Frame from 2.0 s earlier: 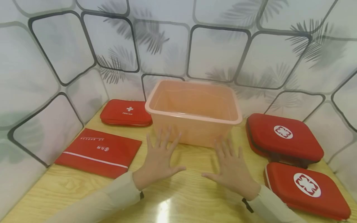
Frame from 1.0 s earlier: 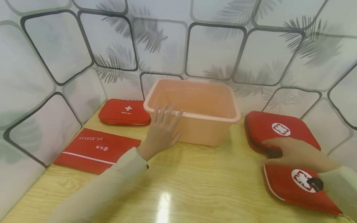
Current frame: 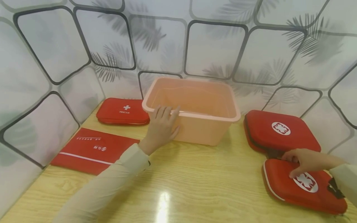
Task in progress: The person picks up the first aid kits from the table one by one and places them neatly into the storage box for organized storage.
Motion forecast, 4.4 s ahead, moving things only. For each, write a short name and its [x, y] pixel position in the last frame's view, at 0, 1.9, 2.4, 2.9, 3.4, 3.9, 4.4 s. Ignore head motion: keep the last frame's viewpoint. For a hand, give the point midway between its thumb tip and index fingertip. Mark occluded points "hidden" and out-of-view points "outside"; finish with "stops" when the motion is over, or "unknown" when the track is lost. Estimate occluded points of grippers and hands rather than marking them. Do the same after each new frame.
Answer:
slim red hard case with round emblem and white zipper: [305, 185] hidden hidden [309, 175] [317, 142] [304, 104] hidden

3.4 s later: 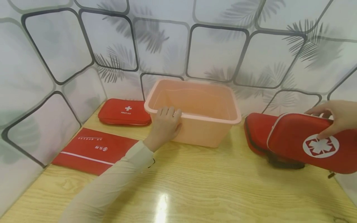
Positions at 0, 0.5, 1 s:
slim red hard case with round emblem and white zipper: [317, 144] [304, 106] hidden
right hand: [308, 127] [295, 90] unknown

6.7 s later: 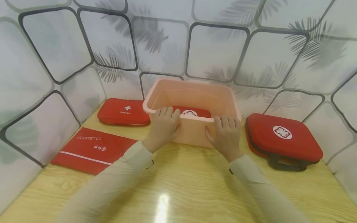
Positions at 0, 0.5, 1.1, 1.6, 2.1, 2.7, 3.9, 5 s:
flat red pouch with white stripe: [95, 151] [95, 151] [95, 151] [95, 151] [95, 151] [98, 152] [96, 151] [90, 137]
left hand: [178, 117] [178, 117] [158, 123] [125, 134] [118, 144] [122, 139] [112, 136] [104, 125]

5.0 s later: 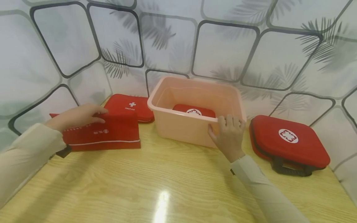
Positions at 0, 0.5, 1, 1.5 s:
flat red pouch with white stripe: [96, 132] [96, 132] [87, 113] [84, 63]
left hand: [109, 121] [106, 122] [94, 100] [90, 50]

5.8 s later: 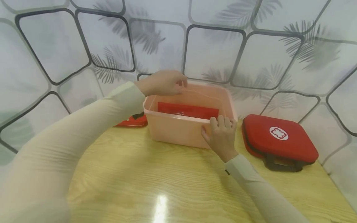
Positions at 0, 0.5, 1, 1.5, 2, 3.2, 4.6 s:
soft red first aid bag with white cross: [130, 122] [130, 122] [130, 122] [124, 113] [124, 118] [121, 123] [115, 120]
left hand: [183, 90] [141, 80] [133, 95] [135, 103] [134, 110] [131, 117] [120, 110]

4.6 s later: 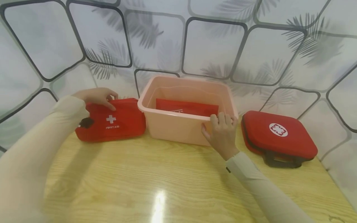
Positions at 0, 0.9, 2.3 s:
soft red first aid bag with white cross: [112, 120] [93, 108] hidden
left hand: [117, 107] [101, 94] unknown

